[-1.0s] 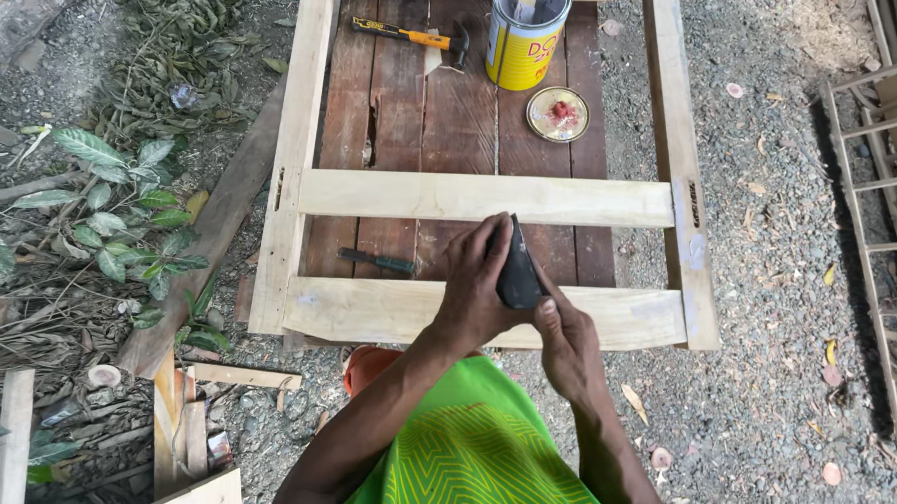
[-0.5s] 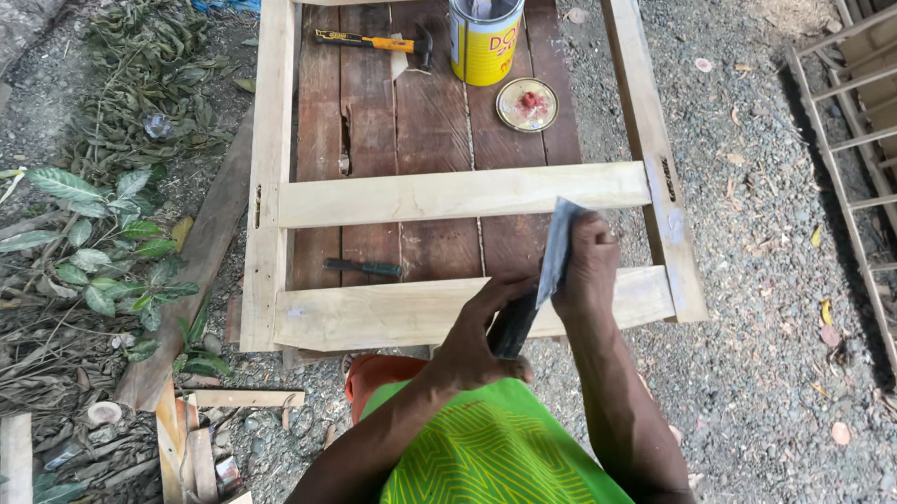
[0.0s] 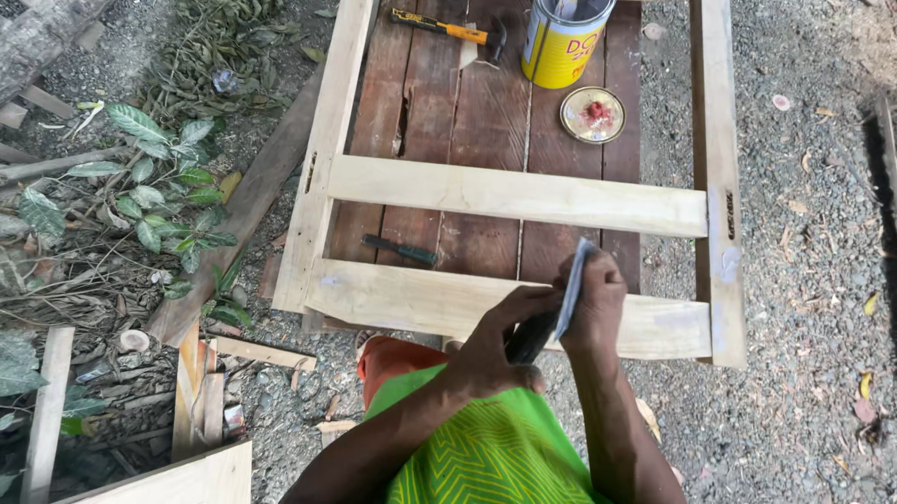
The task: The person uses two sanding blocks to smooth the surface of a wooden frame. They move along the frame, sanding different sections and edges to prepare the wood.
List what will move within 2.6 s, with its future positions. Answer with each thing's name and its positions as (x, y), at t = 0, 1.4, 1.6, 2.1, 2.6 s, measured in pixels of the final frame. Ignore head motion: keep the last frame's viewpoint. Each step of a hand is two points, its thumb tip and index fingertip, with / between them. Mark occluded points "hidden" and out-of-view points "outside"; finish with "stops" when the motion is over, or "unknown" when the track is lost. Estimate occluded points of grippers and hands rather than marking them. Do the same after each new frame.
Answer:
black wedge-shaped sanding block: (530, 337) (464, 328) (453, 331) (486, 313) (512, 328)
thin gray-green sanding pad: (573, 286) (576, 274) (575, 285) (591, 323) (538, 313)
left hand: (533, 383)/(552, 293) (486, 380)/(467, 298) (479, 379)/(454, 304) (499, 353)/(481, 276) (514, 355)/(519, 285)
right hand: (600, 264)/(572, 278) (584, 265)/(587, 264) (587, 271)/(586, 277) (596, 318)/(601, 305) (532, 347)/(520, 327)

